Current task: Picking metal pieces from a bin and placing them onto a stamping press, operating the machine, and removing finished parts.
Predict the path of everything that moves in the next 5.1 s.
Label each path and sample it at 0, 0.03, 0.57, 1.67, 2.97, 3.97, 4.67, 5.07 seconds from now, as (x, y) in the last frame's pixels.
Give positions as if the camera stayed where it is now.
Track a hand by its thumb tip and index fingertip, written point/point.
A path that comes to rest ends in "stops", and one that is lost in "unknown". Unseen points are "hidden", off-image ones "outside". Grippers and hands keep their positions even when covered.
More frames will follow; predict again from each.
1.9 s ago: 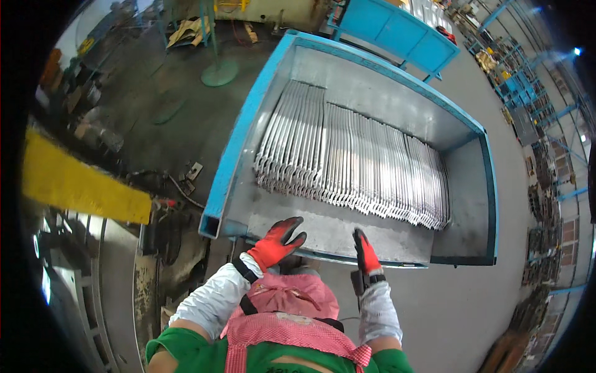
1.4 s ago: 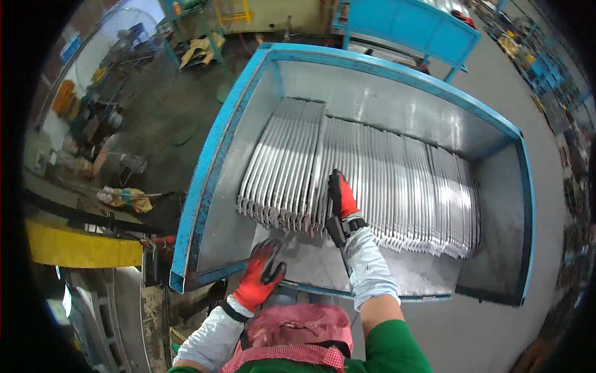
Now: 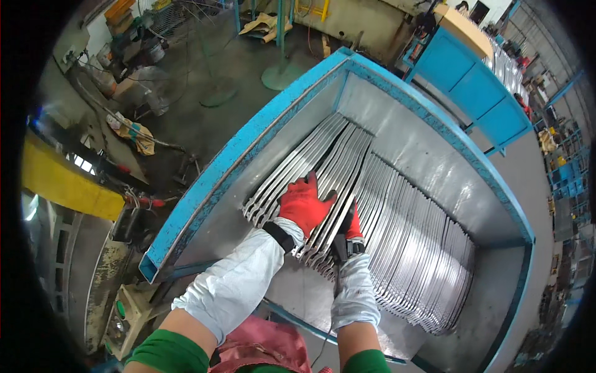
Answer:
stack of stamped metal brackets: (335, 191) (334, 192) (290, 293) (290, 274) (161, 328) (99, 317) (76, 303) (75, 297)
left hand: (324, 199)/(297, 177) (331, 197)/(304, 176) (268, 317)/(266, 308) (260, 306)/(269, 298) outside (104, 337)/(103, 330) unknown
right hand: (343, 202)/(337, 195) (350, 204)/(344, 196) (315, 297)/(314, 288) (308, 282)/(311, 271) (224, 364)/(214, 353) (92, 310)/(95, 304) (75, 295)/(66, 283) (77, 303)/(63, 286)

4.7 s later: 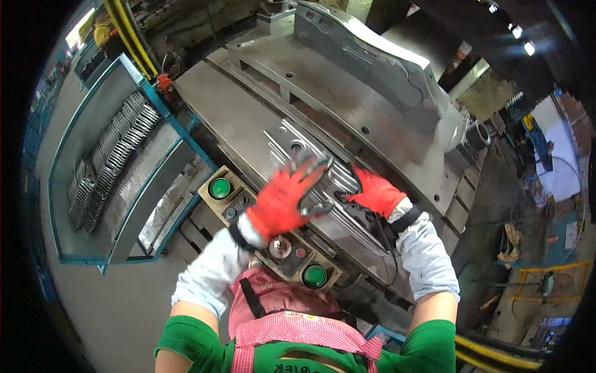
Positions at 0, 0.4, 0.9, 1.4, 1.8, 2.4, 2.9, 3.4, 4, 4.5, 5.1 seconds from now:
stack of stamped metal brackets: (331, 191) (339, 192) (342, 193) (351, 198) (348, 196) (312, 185) (337, 187) stops
stamped metal bracket: hidden hidden hidden hidden hidden (333, 177) (356, 57) (366, 62) stops
left hand: (320, 215)/(325, 174) (311, 194)/(324, 158) (296, 185)/(328, 158) (287, 169)/(323, 138) (288, 156)/(323, 131) (252, 181)/(280, 154) (204, 129)/(192, 96) (192, 205)/(186, 182) (223, 198)/(211, 180) (232, 197)/(221, 175) (228, 199)/(219, 173)
right hand: (345, 197)/(354, 162) (345, 225)/(364, 183) (327, 214)/(355, 192) (313, 207)/(350, 185) (314, 208)/(358, 172) (309, 231)/(317, 181) (354, 87)/(363, 43) (367, 77)/(372, 42) (338, 102)/(363, 68) (343, 294)/(355, 299) (319, 291)/(326, 280)

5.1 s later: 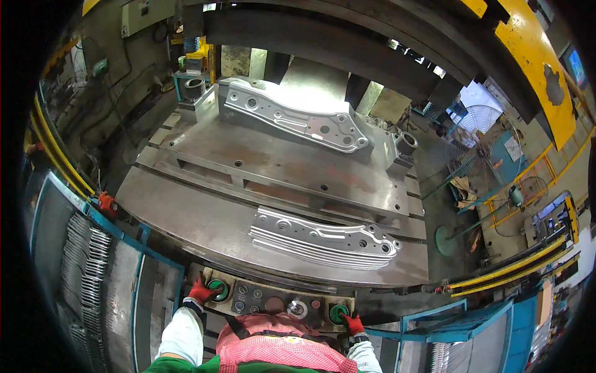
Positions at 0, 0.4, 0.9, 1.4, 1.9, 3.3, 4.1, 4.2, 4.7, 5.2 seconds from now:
stamped metal bracket: (294, 119) (294, 119) (294, 119) (294, 119) (294, 119) (191, 204) (201, 209) stops
stamped metal bracket: hidden hidden hidden hidden hidden (321, 235) (334, 235) (331, 236) (296, 121) (298, 125)
left hand: (220, 292)/(196, 272) (218, 291)/(194, 270) (219, 290)/(197, 270) (217, 286)/(197, 268) (249, 222)/(233, 199) (182, 196)/(188, 187) (212, 259)/(211, 236) (204, 268)/(200, 245) (191, 284)/(183, 266) (205, 294)/(189, 280)
right hand: (339, 323)/(338, 312) (334, 314)/(350, 308) (335, 314)/(350, 308) (348, 313)/(360, 306) (320, 259)/(326, 219) (349, 260)/(350, 225) (352, 258)/(346, 223) (347, 257)/(342, 219) (297, 141)/(304, 103) (300, 137)/(297, 103)

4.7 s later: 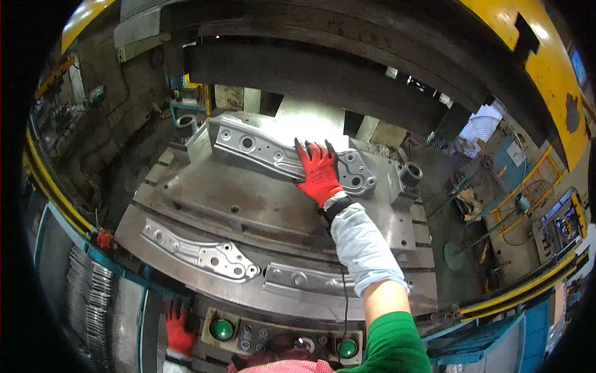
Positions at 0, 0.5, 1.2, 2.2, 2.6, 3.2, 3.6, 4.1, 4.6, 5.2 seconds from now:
stamped metal bracket: (292, 160) (295, 163) (297, 163) (297, 163) (297, 163) (297, 163) (290, 161) (198, 243) (203, 255) (200, 253)
stamped metal bracket: hidden hidden hidden hidden hidden (334, 279) (334, 279) (334, 279) (334, 278) (292, 162)
left hand: (196, 325)/(186, 308) (210, 332)/(194, 318) (229, 329)/(203, 311) (227, 328)/(200, 306) (228, 324)/(202, 303) (263, 222)/(258, 190) (300, 156)/(305, 148) (188, 233)/(194, 222) (198, 264)/(192, 239) (189, 329)/(175, 308)
right hand: (295, 182)/(299, 142) (298, 175)/(292, 141) (364, 347)/(374, 338) (345, 346)/(360, 339) (346, 346)/(362, 338) (349, 306)/(355, 267) (338, 305)/(338, 267) (342, 304)/(342, 267) (352, 303)/(347, 266) (289, 180)/(287, 141)

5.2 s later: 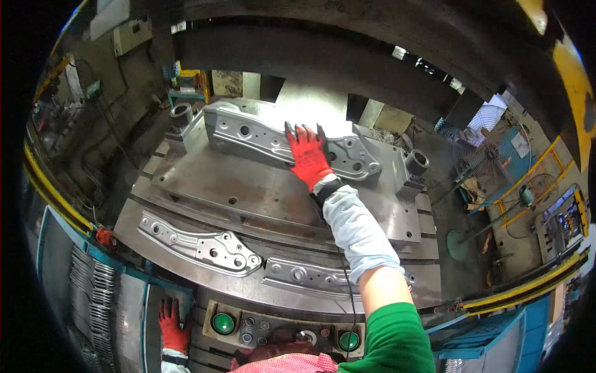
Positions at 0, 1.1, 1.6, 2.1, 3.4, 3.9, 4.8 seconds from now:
stamped metal bracket: (293, 147) (293, 153) (293, 153) (293, 153) (291, 144) (219, 207) (200, 242)
stamped metal bracket: hidden hidden hidden hidden (332, 272) (332, 272) (327, 217)
left hand: (190, 322)/(175, 302) (230, 321)/(205, 302) (226, 322)/(199, 301) (228, 320)/(202, 299) (295, 149)/(300, 127) (209, 194)/(217, 184) (178, 287)/(166, 263)
right hand: (289, 166)/(288, 126) (352, 337)/(367, 331) (344, 339)/(364, 328) (346, 338)/(366, 329) (335, 297)/(340, 257) (339, 299)/(345, 260) (344, 248)/(343, 204)

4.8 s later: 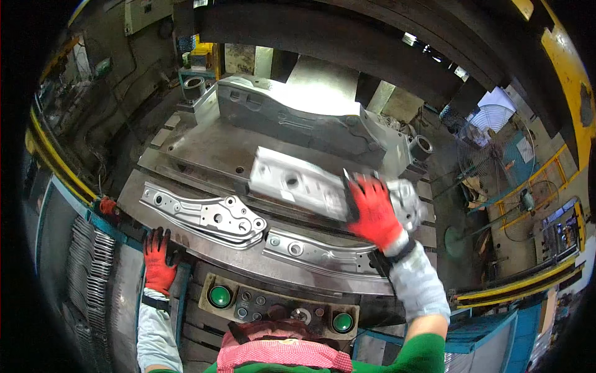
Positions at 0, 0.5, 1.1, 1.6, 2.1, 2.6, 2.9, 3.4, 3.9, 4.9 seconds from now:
stamped metal bracket: (333, 193) (302, 123) (306, 122) (306, 122) (306, 122) (306, 122) (306, 122) (301, 122) (288, 137) (212, 206)
left hand: (179, 256)/(169, 231) (188, 302)/(176, 286) (226, 298)/(203, 279) (226, 297)/(202, 274) (226, 295)/(202, 272) (226, 293)/(203, 270) (207, 285)/(191, 271) (309, 132)/(316, 105) (275, 127)/(284, 115) (200, 195)/(210, 186)
right hand: (348, 225)/(350, 180) (296, 141)/(295, 103) (380, 272)/(414, 254) (344, 322)/(362, 314) (342, 322)/(360, 315) (343, 320)/(360, 313) (372, 313)/(388, 309) (340, 280)/(343, 240) (343, 279)/(347, 242) (345, 277)/(349, 239)

